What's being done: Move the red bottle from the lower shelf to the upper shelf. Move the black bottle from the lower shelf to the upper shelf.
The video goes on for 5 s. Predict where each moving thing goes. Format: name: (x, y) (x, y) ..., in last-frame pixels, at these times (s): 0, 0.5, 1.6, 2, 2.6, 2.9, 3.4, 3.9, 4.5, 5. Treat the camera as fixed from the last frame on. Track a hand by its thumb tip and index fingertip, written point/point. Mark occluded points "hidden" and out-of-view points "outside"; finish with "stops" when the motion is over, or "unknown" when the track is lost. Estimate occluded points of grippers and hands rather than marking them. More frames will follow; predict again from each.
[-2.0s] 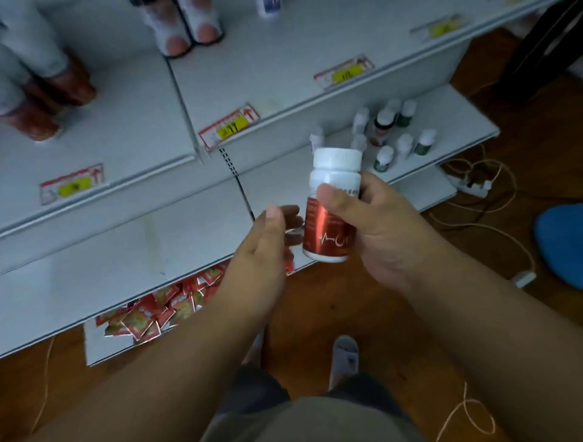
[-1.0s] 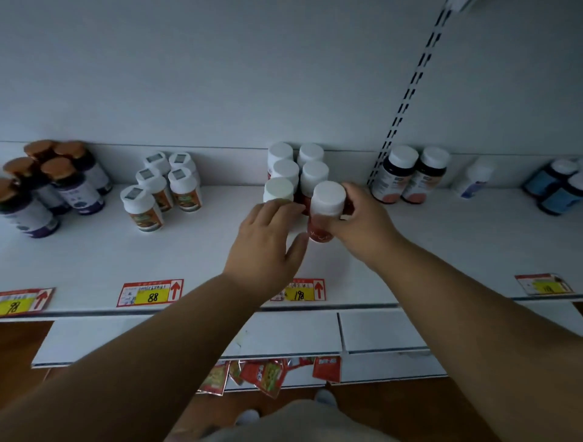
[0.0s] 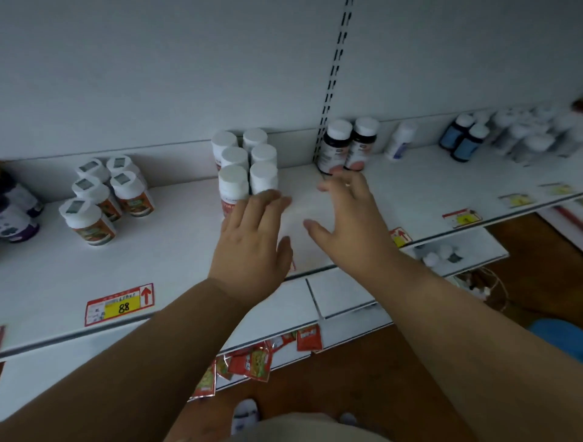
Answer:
black bottle with pink label: hidden (495, 302) (391, 267) (487, 310) outside (492, 209) (358, 166) (347, 165) (337, 160) (337, 160)
left hand: (288, 239)/(286, 201) (461, 312)/(460, 278) (380, 278)/(377, 269) (485, 299)/(482, 300) (571, 261)/(542, 250) (482, 206)/(456, 200) (372, 200)/(332, 177) (366, 194)/(324, 175) (448, 242)/(435, 218) (437, 294)/(429, 272)
right hand: (310, 222)/(325, 190) (501, 302)/(510, 273) (385, 272)/(399, 271) (516, 289)/(486, 293) outside (527, 177)/(483, 181) (356, 165)/(361, 145) (339, 163)/(352, 144) (457, 222)/(453, 199) (455, 280)/(457, 271)

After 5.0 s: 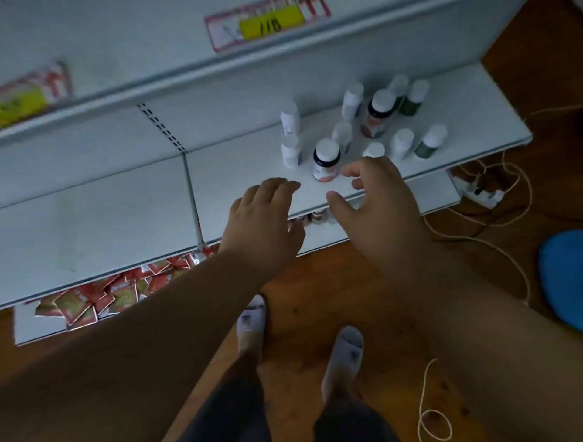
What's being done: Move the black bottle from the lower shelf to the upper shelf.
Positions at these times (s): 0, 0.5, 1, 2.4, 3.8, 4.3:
black bottle with pink label: (326, 160) (327, 158) (352, 203) outside outside outside
left hand: (300, 219)/(296, 181) (298, 199)/(296, 176) (322, 188)/(320, 177) outside (91, 75)/outside (310, 198)/(310, 161)
right hand: (330, 194)/(342, 176) (306, 171)/(335, 158) (352, 179)/(365, 180) outside outside (340, 206)/(354, 179)

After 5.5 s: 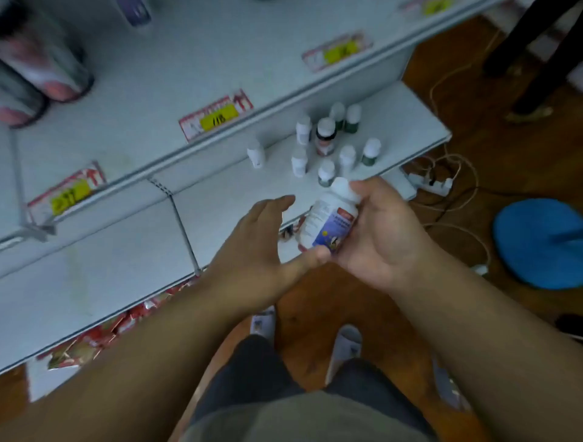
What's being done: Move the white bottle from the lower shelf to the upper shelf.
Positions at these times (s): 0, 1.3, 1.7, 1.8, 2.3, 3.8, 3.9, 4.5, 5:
white bottle with blue label: (330, 217) outside outside stops
white bottle with blue label: (256, 153) hidden hidden hidden hidden (285, 190) (296, 197) (348, 90) outside
left hand: (326, 254)/(297, 194) (145, 8)/outside outside outside (257, 162)/(258, 134) (258, 191)/(256, 185) (276, 202)/(273, 194) (322, 104)/(325, 105) (166, 28)/(129, 6)
right hand: (338, 183)/(313, 193) outside outside outside (267, 86)/(269, 43) (285, 180)/(283, 184) (300, 182)/(300, 184) (305, 50)/(324, 32) outside

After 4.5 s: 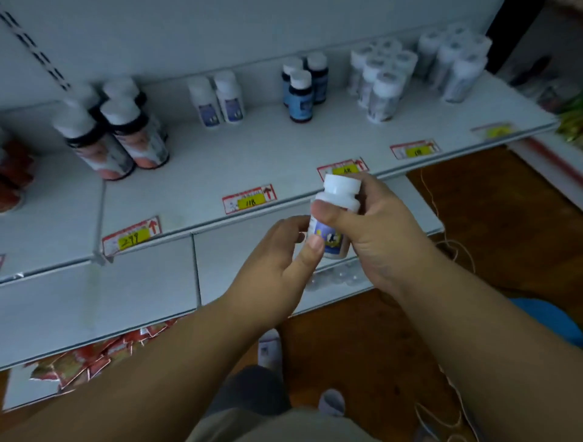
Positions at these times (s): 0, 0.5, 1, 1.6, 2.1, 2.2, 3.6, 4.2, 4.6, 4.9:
white bottle with blue label: (333, 217) (231, 118) (213, 120) stops
white bottle with blue label: (307, 229) (307, 229) (307, 229) (307, 229) (307, 229) (307, 229) (295, 248) (352, 227) (254, 145) (246, 131)
left hand: (310, 234)/(320, 219) (231, 152)/(210, 127) (231, 146)/(197, 124) (221, 159)/(192, 131) (279, 254)/(275, 221) (283, 264)/(280, 230) (279, 255)/(277, 246) (310, 254)/(296, 212) (218, 159)/(222, 137) (225, 136)/(215, 125)
right hand: (306, 205)/(324, 182) (207, 113)/(221, 91) (199, 130)/(211, 107) (223, 146)/(232, 117) (291, 229)/(294, 205) (297, 244)/(300, 220) (300, 242)/(300, 243) (358, 186)/(319, 203) (236, 108)/(241, 127) (230, 123)/(241, 107)

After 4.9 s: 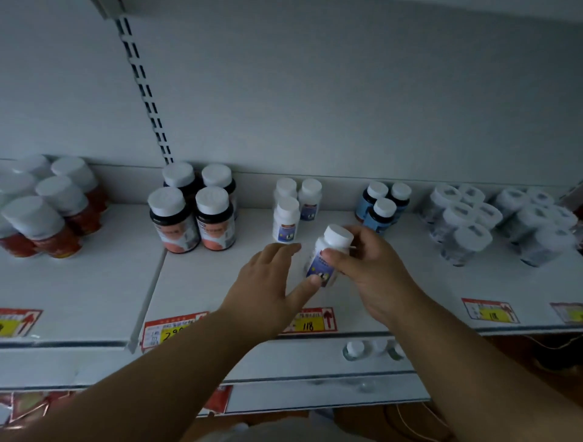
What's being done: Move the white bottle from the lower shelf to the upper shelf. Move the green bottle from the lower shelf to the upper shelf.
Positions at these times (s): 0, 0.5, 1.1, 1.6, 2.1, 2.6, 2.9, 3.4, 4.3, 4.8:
white bottle with blue label: (328, 256) (312, 220) stops
green-label bottle with white cap: (354, 349) (354, 349) (354, 349) (354, 349) (354, 349) (354, 343) (359, 385) outside outside outside
left hand: (319, 277)/(300, 242) (310, 249)/(290, 205) (310, 277)/(309, 237) (356, 408)/(360, 367) (340, 389)/(344, 371) (337, 363)/(335, 348) (337, 380)/(339, 371) outside outside outside
right hand: (321, 253)/(332, 235) (310, 221)/(314, 199) (330, 256)/(342, 226) (381, 395)/(390, 368) (353, 393)/(366, 383) (341, 344)/(359, 339) (358, 373)/(362, 369) outside outside outside

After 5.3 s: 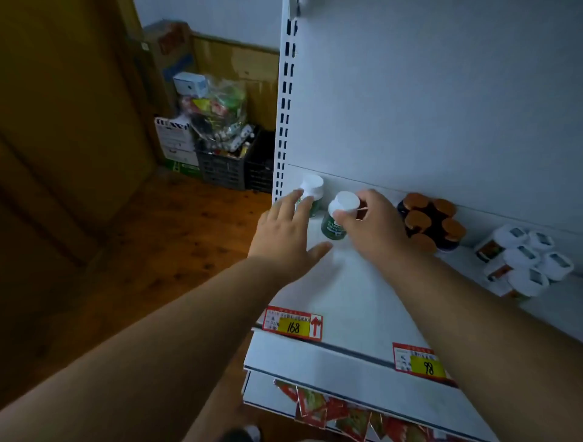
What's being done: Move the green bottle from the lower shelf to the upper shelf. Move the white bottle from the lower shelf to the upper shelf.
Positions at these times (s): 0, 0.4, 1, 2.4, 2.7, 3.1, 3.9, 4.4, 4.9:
green-label bottle with white cap: (340, 215) (334, 201) (331, 189) hidden hidden hidden hidden hidden hidden
left hand: (333, 238)/(312, 189) (320, 225)/(316, 177) (332, 238)/(335, 197) outside outside outside outside outside outside
right hand: (334, 209)/(347, 201) (334, 200)/(343, 190) (350, 216)/(368, 198) outside outside outside outside outside outside

